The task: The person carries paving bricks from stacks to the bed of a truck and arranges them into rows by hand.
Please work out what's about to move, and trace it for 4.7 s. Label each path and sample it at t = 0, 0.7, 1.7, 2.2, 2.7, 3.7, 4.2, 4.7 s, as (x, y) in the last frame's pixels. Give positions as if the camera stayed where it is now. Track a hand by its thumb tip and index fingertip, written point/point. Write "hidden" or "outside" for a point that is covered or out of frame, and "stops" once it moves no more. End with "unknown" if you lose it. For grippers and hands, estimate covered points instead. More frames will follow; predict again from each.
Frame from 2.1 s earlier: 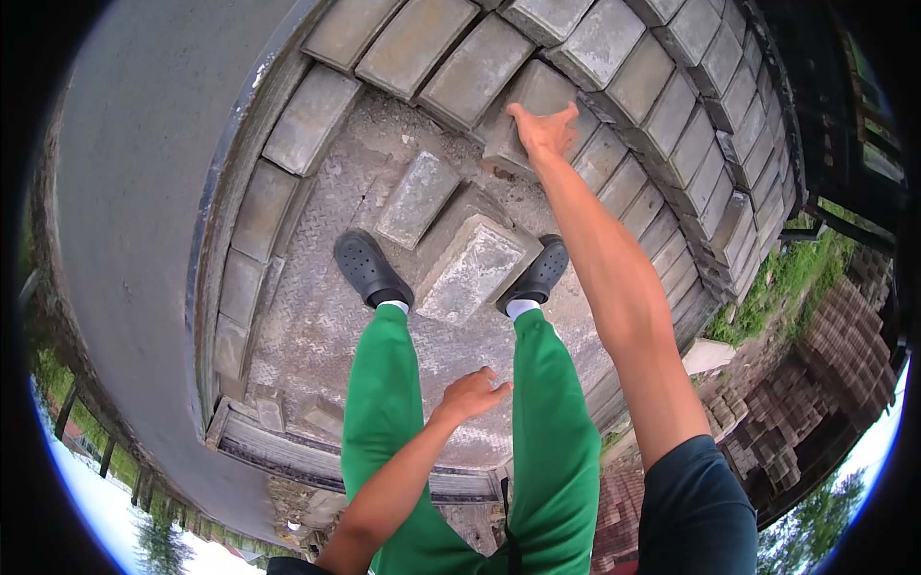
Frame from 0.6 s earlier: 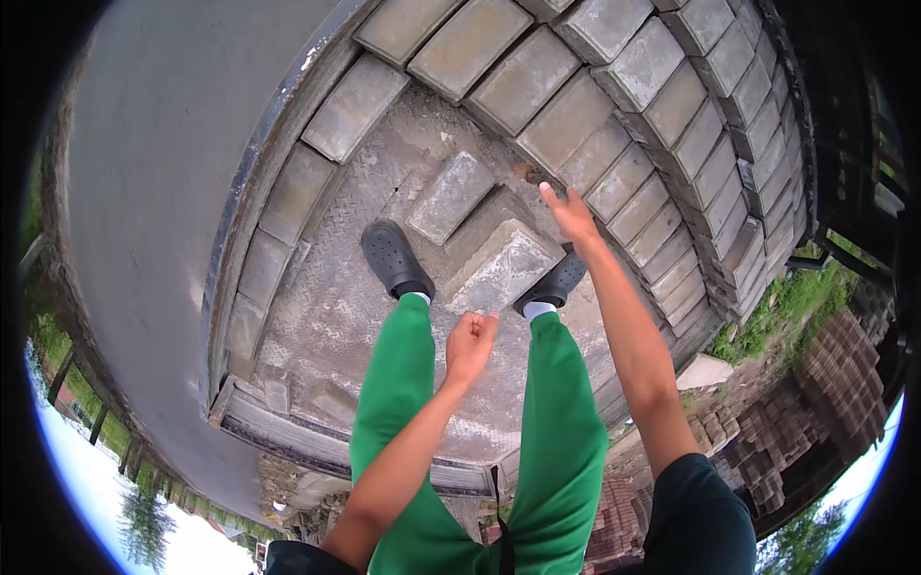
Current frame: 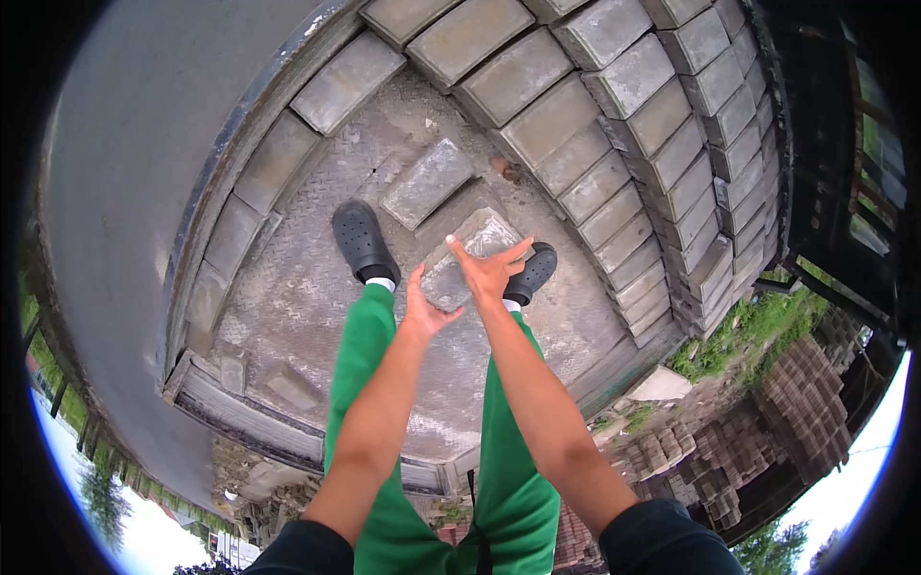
white-stained paving brick: (472, 256) (517, 269) (584, 161) stops
left hand: (420, 262)/(443, 271) (475, 295)/(493, 288) (514, 405)/(484, 396) (489, 425)/(469, 417) (487, 394)/(474, 386) outside/(712, 568) outside outside
right hand: (453, 242)/(536, 246) (498, 279)/(559, 262) (567, 192)/(579, 193) (561, 192)/(558, 197) (551, 218)/(530, 226) (704, 550)/(682, 545) outside (523, 551)/(510, 549)

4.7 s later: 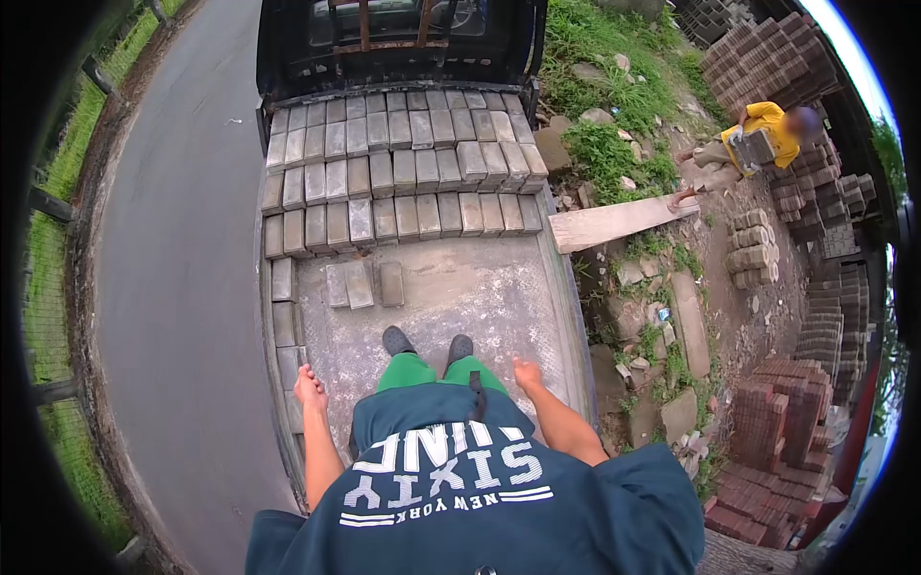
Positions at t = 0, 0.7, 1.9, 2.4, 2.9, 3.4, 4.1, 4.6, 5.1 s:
left hand: (300, 365)/(308, 366) (382, 407)/(376, 411) (394, 422)/(393, 433) (448, 384)/(437, 384) (548, 341)/(536, 340) (642, 243)/(633, 247) (757, 230)/(752, 234) (770, 212)/(768, 210) (778, 182)/(771, 185)
right hand: (514, 359)/(516, 372) (538, 375)/(538, 386) (553, 431)/(551, 430) (580, 399)/(576, 400) (639, 363)/(633, 365) (670, 308)/(664, 311) (750, 249)/(745, 249) (772, 210)/(768, 209) (782, 184)/(776, 182)

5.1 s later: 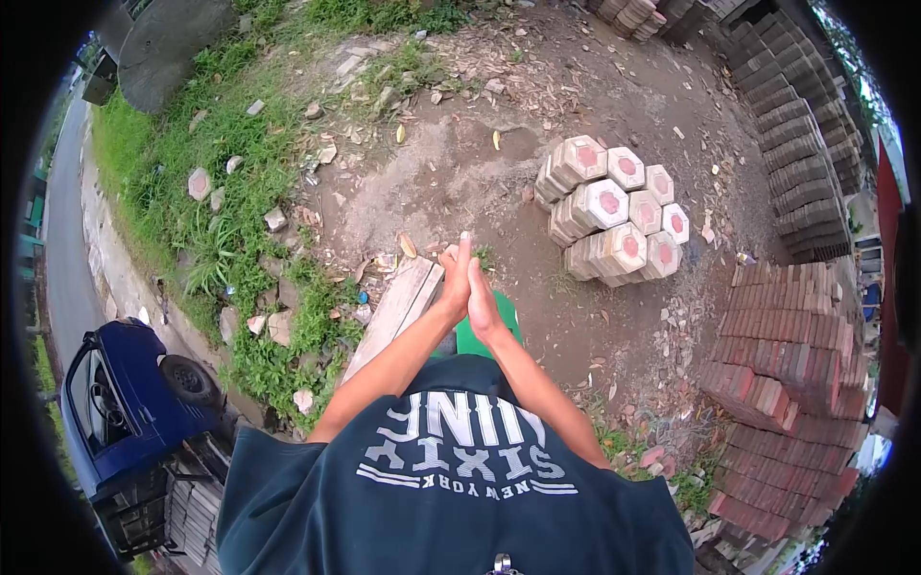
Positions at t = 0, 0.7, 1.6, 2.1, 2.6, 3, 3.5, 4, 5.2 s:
left hand: (469, 239)/(463, 247) (353, 23)/(366, 30) (272, 13)/(270, 17) (245, 15)/(245, 17) (249, 1)/(248, 6) outside outside outside outside
right hand: (478, 260)/(458, 249) (376, 47)/(374, 52) (351, 17)/(354, 21) outside outside outside outside outside outside

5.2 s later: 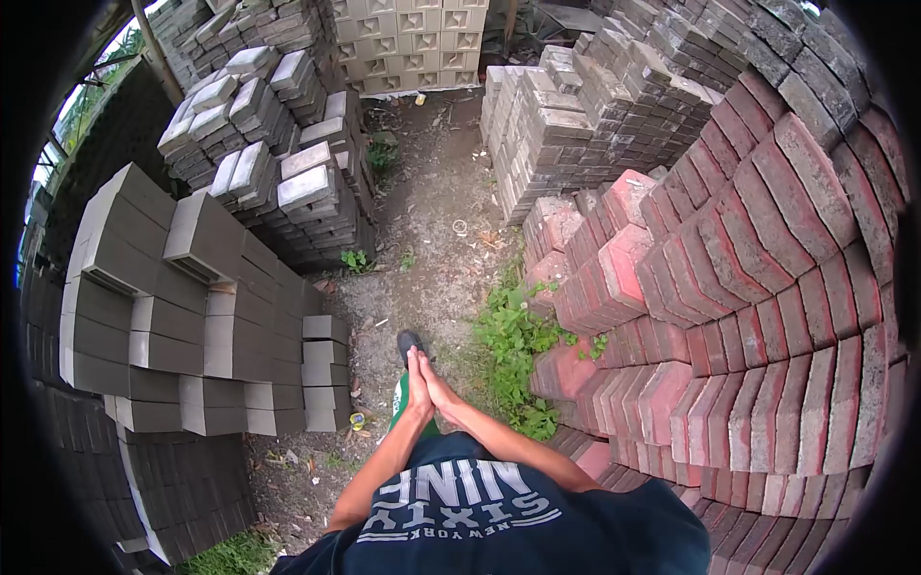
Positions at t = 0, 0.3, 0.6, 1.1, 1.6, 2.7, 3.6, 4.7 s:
left hand: (409, 354)/(414, 347) (407, 208)/(407, 217) (440, 130)/(436, 137) (423, 50)/(423, 61) (444, 36)/(451, 50) (499, 3)/(499, 9) (612, 9)/(623, 9) outside
right hand: (421, 358)/(418, 351) (419, 207)/(415, 209) (448, 146)/(437, 154) (432, 64)/(417, 71) (452, 34)/(449, 44) (501, 16)/(500, 22) (567, 24)/(564, 29) outside/(602, 3)

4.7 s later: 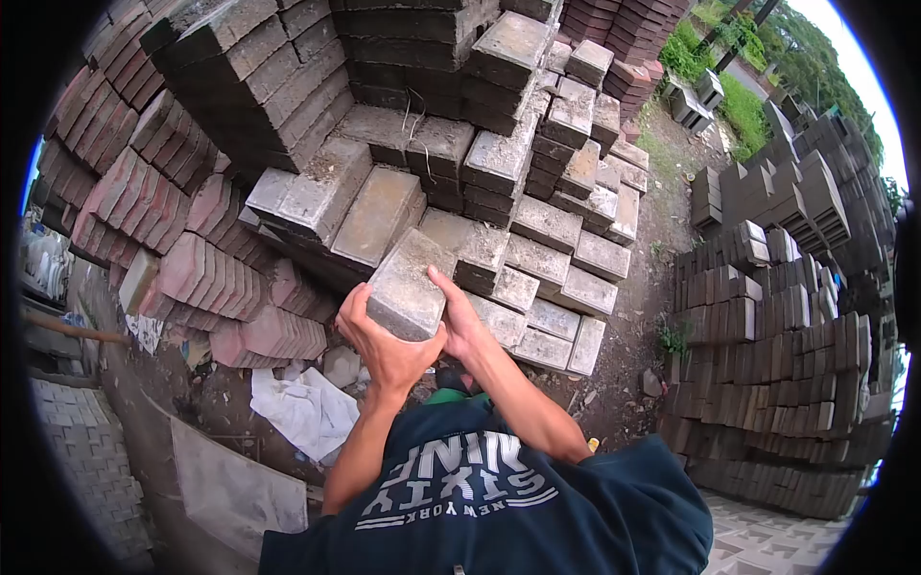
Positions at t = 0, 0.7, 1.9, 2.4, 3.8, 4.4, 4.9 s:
dusty grey paving brick: (412, 283) (542, 311) (503, 339) (496, 320) stops
orange-stained grey paving brick: (377, 213) (377, 213) (377, 213) (377, 213) (431, 238) (475, 263) (541, 367)
left hand: (431, 322)/(365, 285) (496, 348)/(479, 334) (489, 326)/(468, 329) (481, 320)/(455, 315) (398, 296)/(407, 304) (415, 282)/(419, 288) (437, 311)/(435, 314)
right hand: (434, 269)/(406, 274) (537, 334)/(566, 309) (525, 314)/(550, 308) (531, 311)/(533, 316) (448, 252)/(478, 258) (481, 287)/(520, 271) (549, 386)/(580, 363)

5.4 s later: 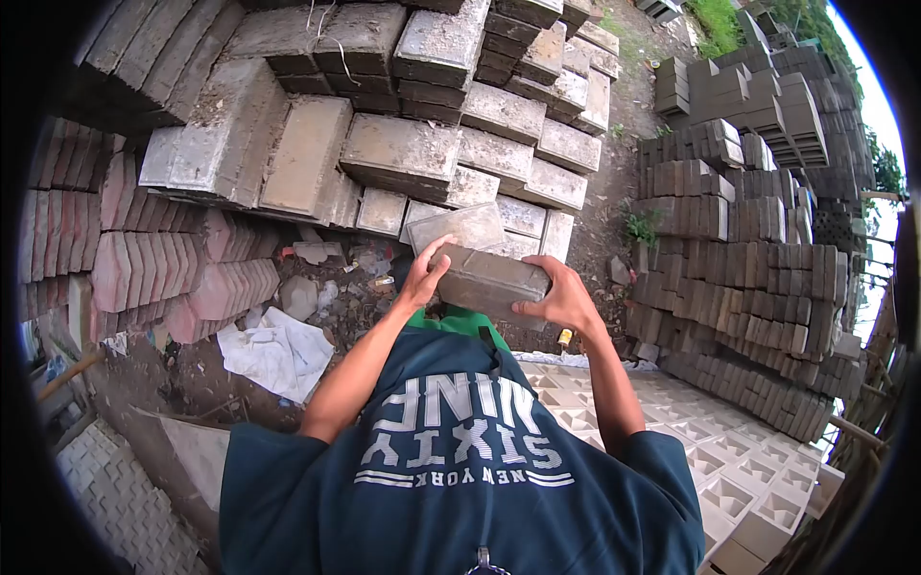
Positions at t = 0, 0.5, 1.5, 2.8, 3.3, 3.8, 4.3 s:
dusty grey paving brick: (458, 230) hidden hidden (460, 216) (459, 214) (456, 211) hidden
orange-stained grey paving brick: (489, 282) (465, 239) (452, 232) (461, 246) (458, 242) (455, 240) (454, 261)
left hand: (450, 258)/(447, 236) (439, 208)/(401, 220) (432, 220)/(411, 228) (416, 210)/(432, 224) (416, 203)/(431, 218) (407, 202)/(434, 219) (414, 224)/(437, 241)
right hand: (524, 305)/(536, 258) (482, 221)/(496, 192) (497, 212)/(501, 216) (509, 202)/(488, 217) (506, 207)/(488, 220) (518, 194)/(493, 207) (513, 233)/(492, 239)

